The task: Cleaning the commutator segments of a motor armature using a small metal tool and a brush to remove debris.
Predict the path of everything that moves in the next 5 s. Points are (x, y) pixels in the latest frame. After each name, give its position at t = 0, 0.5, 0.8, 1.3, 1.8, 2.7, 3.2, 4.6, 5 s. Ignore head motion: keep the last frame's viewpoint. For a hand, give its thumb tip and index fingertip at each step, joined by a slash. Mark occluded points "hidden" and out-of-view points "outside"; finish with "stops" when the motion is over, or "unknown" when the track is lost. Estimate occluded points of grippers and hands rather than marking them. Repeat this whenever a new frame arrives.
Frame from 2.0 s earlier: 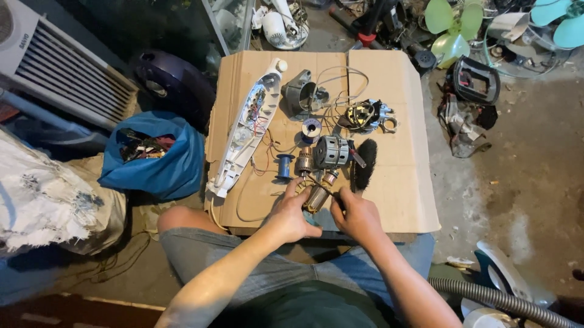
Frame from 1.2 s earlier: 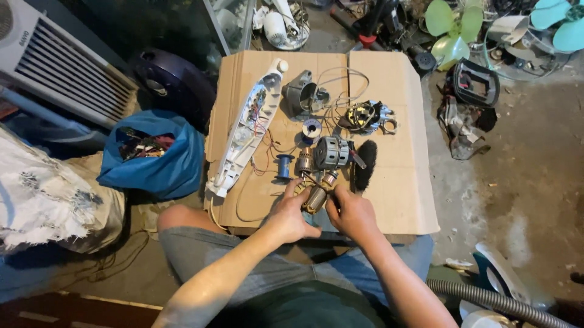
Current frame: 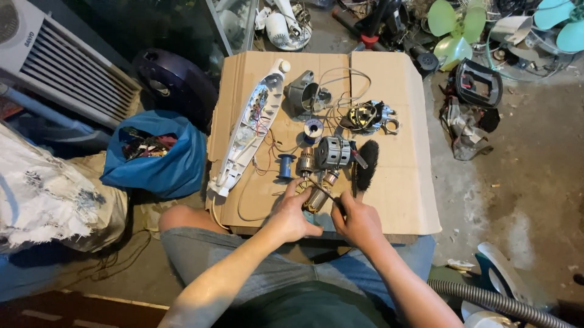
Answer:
thin metal file with dark handle: (330, 197) (328, 192) (329, 201) (327, 193) (325, 209) (323, 206) (326, 206) (319, 206) (320, 206)
left hand: (326, 231)/(312, 188) (327, 231)/(312, 189) (327, 231)/(312, 189) (327, 234)/(312, 189) (327, 234)/(314, 189) (326, 232)/(317, 196) (324, 228)/(302, 197) (321, 232)/(303, 203) (322, 231)/(302, 204)
right hand: (334, 208)/(344, 209) (329, 202)/(340, 205) (330, 210)/(341, 215) (328, 203)/(339, 208) (325, 218)/(336, 225) (323, 214)/(334, 220) (328, 216)/(335, 221) (321, 215)/(327, 215) (322, 216)/(328, 216)

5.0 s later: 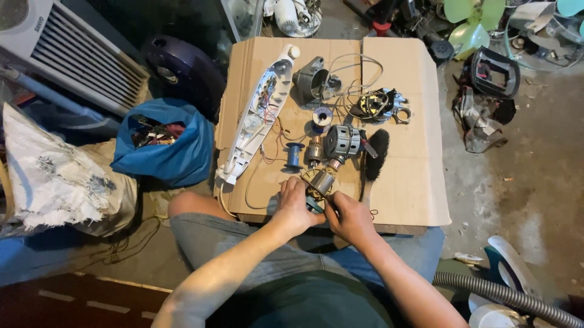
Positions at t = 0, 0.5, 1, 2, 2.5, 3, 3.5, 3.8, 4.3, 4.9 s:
thin metal file with dark handle: (324, 196) (326, 198) (327, 197) (332, 199) (323, 195) (328, 202) (326, 190) (330, 190) (353, 175) (345, 190)
left hand: (326, 220)/(306, 194) (327, 219)/(305, 192) (327, 220)/(307, 189) (325, 220)/(308, 188) (325, 221)/(306, 189) (327, 220)/(305, 191) (327, 221)/(308, 190) (330, 220)/(309, 190) (324, 215)/(310, 181) (322, 209)/(310, 181)
right hand: (327, 205)/(332, 206) (328, 208)/(334, 209) (327, 203)/(335, 209) (335, 209)/(342, 213) (325, 207)/(333, 207) (330, 213)/(337, 216) (329, 200)/(335, 203) (331, 199)/(338, 202) (351, 182)/(353, 184) (346, 199)/(346, 192)

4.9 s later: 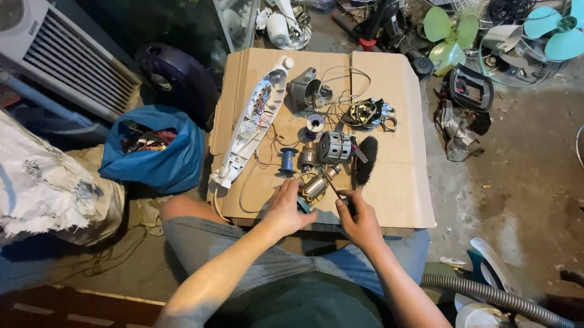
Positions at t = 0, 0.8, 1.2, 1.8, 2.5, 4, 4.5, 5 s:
thin metal file with dark handle: (339, 194) (327, 189) (327, 190) (326, 188) (323, 197) (339, 198) (340, 203) (343, 206)
left hand: (315, 212)/(303, 185) (320, 222)/(308, 195) (321, 223)/(307, 195) (319, 221)/(307, 193) (316, 221)/(302, 192) (316, 221)/(309, 188) (318, 209)/(309, 185) (314, 204)/(308, 186)
right hand: (339, 203)/(339, 196) (329, 205)/(333, 203) (332, 205)/(335, 203) (329, 203)/(331, 198) (325, 210)/(328, 207) (344, 211)/(342, 205) (345, 213)/(344, 211) (349, 222)/(350, 215)

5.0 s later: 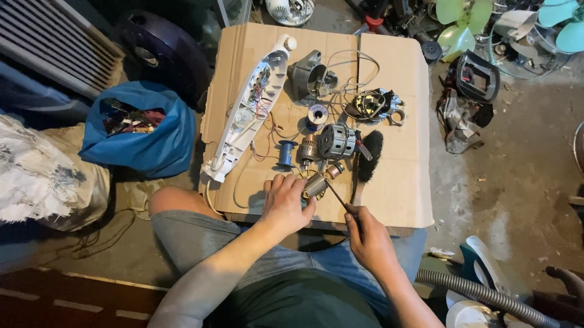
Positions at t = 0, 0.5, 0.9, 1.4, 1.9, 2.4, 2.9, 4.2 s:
thin metal file with dark handle: (342, 202) (337, 199) (334, 195) (332, 190) (329, 188) (328, 185) (329, 184) (329, 195)
right hand: (348, 219)/(349, 212) (342, 218)/(343, 205) (336, 209)/(338, 209) (332, 202)/(334, 202) (332, 204)/(332, 200) (332, 200)/(334, 200) (333, 203)/(336, 199) (331, 215)/(334, 203)

